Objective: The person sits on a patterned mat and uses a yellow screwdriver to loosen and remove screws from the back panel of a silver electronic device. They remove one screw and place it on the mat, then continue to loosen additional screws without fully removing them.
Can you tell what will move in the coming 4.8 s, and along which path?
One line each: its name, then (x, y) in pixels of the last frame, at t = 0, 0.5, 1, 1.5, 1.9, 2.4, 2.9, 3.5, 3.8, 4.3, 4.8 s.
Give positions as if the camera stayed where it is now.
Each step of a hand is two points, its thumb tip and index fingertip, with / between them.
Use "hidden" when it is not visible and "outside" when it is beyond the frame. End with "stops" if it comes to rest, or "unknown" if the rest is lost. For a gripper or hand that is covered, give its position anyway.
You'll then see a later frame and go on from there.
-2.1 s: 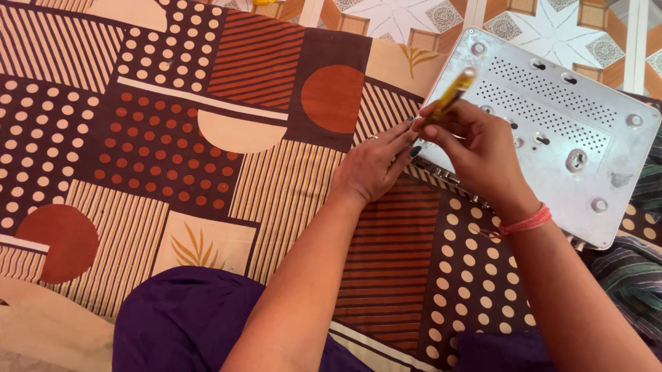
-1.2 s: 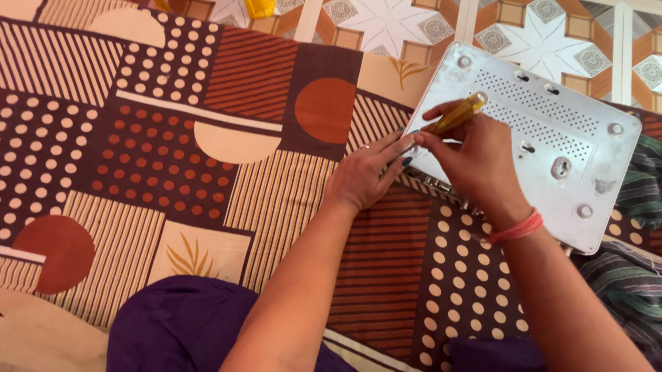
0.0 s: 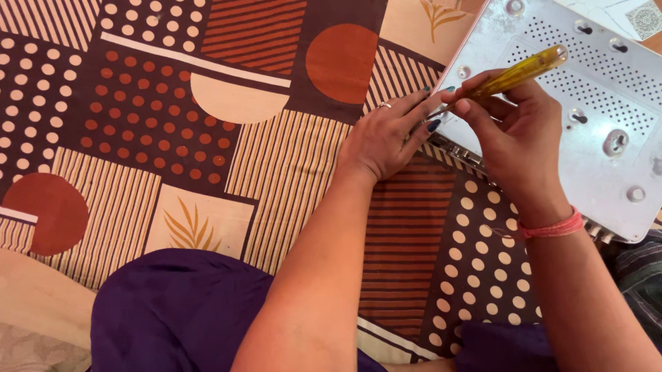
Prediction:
yellow screwdriver: (504, 81) (504, 77) (504, 82) (506, 92) (508, 88) (496, 96) (492, 97) (474, 104) (488, 87) (496, 73) (493, 78)
left hand: (426, 127)/(443, 94) (426, 128)/(443, 94) (427, 127)/(444, 91) (429, 126)/(446, 89) (426, 126)/(445, 89) (429, 127)/(442, 92) (427, 127)/(440, 93) (428, 126)/(442, 89) (426, 125)/(444, 89) (426, 124)/(442, 91) (431, 123)/(426, 113)
right hand: (460, 102)/(467, 84) (463, 103)/(467, 82) (463, 103)/(470, 82) (460, 100)/(457, 96) (464, 101)/(477, 81) (462, 112)/(477, 91) (455, 112)/(455, 102) (444, 107)/(448, 102) (453, 100)/(471, 79) (464, 99)/(474, 74) (464, 98)/(469, 81)

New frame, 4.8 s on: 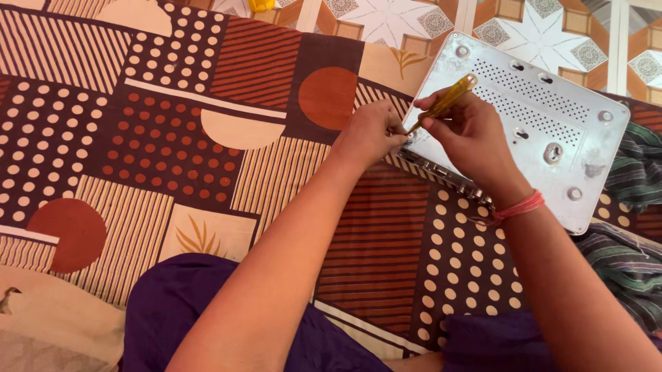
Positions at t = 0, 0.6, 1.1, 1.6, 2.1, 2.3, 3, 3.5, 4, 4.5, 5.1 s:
yellow screwdriver: (445, 102) (450, 99) (448, 99) (450, 105) (448, 102) (442, 102) (440, 101) (437, 100) (436, 103) (430, 101) (427, 103)
right hand: (425, 118)/(427, 105) (427, 108)/(437, 98) (430, 111)/(435, 95) (427, 107)/(459, 94) (439, 113)/(451, 90) (432, 104)/(443, 92) (436, 108)/(442, 84) (434, 108)/(437, 80) (423, 95)/(446, 78) (435, 99)/(430, 64) (435, 89)/(444, 62)

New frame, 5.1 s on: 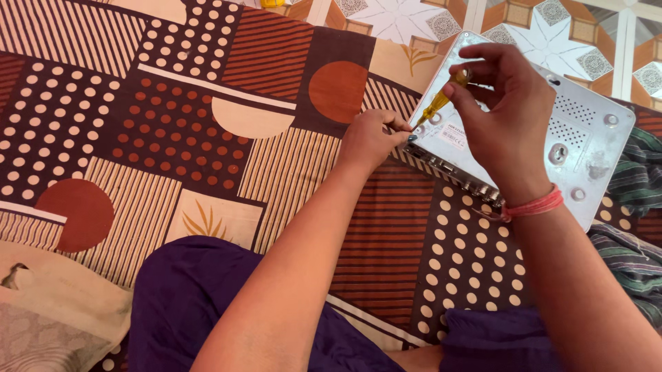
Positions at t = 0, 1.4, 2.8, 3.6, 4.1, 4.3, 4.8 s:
right hand: (448, 86)/(459, 58) (465, 86)/(485, 66) (452, 84)/(457, 68) (454, 87)/(458, 68) (444, 95)/(454, 74) (440, 96)/(456, 71) (436, 88)/(441, 66)

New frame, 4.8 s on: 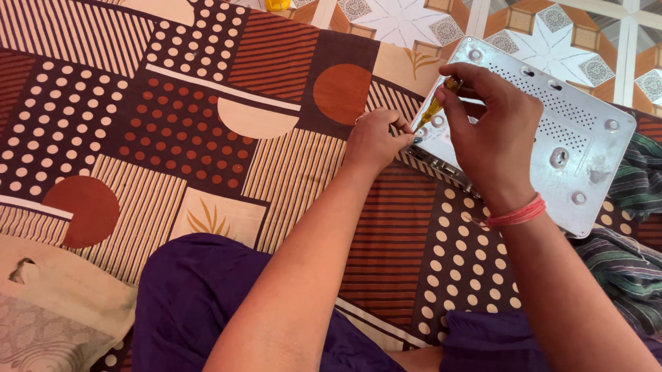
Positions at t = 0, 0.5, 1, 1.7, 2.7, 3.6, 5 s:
yellow screwdriver: (437, 103) (441, 103) (434, 121) (443, 105) (449, 99) stops
right hand: (440, 90)/(445, 68) (447, 89)/(448, 67) (440, 117)/(427, 105) (447, 101)/(453, 76) (463, 86)/(470, 62) stops

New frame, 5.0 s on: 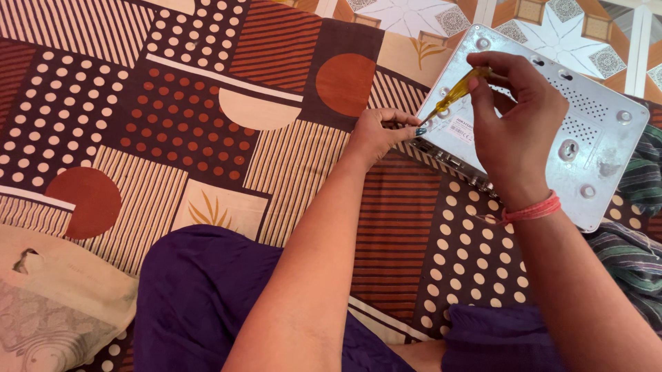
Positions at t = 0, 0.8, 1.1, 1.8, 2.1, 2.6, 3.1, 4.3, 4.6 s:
yellow screwdriver: (455, 94) (458, 95) (461, 96) (458, 95) (467, 97) (469, 97) (465, 96) (538, 106) (543, 118)
small screw: hidden hidden hidden hidden hidden (422, 123) (421, 122) (476, 88) (489, 93)
left hand: (415, 134)/(416, 123) (414, 133)/(417, 124) (414, 133)/(416, 123) (414, 134)/(415, 123) (415, 129)/(416, 119) (414, 133)/(415, 122) (412, 131)/(415, 121) (447, 89)/(449, 90) (460, 89)/(464, 95)
right hand: (472, 79)/(473, 61) (470, 82)/(480, 71) (477, 86)/(483, 64) (471, 81)/(473, 59) (487, 84)/(491, 55) (486, 79)/(498, 60) (499, 85)/(490, 64) (575, 127)/(590, 102) (574, 137)/(583, 120)

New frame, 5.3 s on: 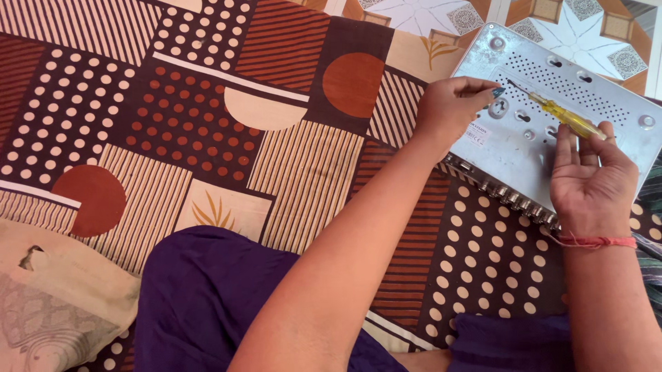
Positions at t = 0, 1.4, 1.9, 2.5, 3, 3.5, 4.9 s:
yellow screwdriver: (561, 113) (557, 113) (594, 106) (660, 151) (628, 133) (593, 140) (590, 128)
silver electronic device: (549, 131) (549, 131) (549, 131) (556, 125) (524, 118) (467, 103) (474, 105)
small screw: (503, 87) (309, 99) hidden hidden hidden hidden hidden
left hand: (491, 96)/(494, 88) (316, 96)/(317, 92) (313, 98)/(305, 85) (465, 93)/(449, 62) (449, 97)/(430, 59) unknown
right hand: (595, 137)/(604, 122) (594, 138)/(606, 120) (637, 135)/(643, 121) outside (655, 160)/(661, 146) (634, 159)/(636, 145) (595, 163)/(588, 155)

